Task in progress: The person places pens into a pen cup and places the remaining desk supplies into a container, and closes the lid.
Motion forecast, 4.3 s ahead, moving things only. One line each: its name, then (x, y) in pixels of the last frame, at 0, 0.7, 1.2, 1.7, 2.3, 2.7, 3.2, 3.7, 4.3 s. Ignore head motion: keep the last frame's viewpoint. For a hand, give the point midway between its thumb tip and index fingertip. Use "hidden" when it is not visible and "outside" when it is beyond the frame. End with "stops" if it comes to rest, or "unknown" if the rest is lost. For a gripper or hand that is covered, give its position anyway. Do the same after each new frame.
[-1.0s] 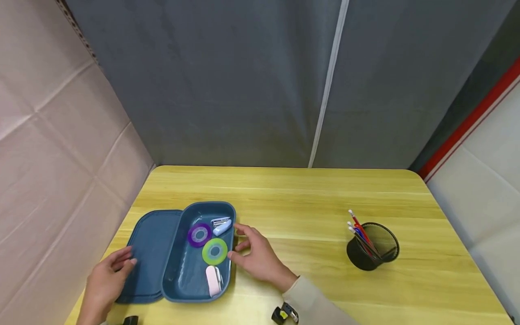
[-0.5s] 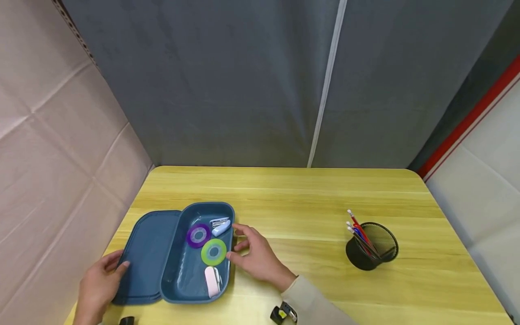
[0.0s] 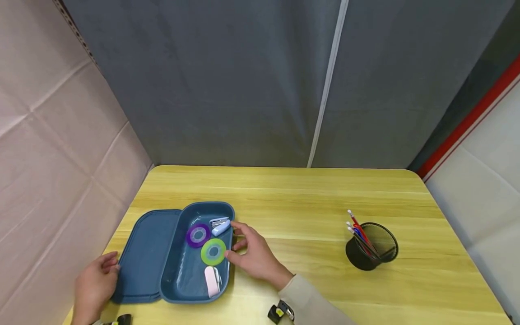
blue plastic container lid: (146, 255) (145, 257) (140, 256) (141, 254) (144, 251) (150, 246) (161, 243) (180, 236) (192, 233)
right hand: (226, 239) (226, 239) (226, 239) (226, 238) (226, 239) (229, 233) (221, 226) (209, 225) (198, 235)

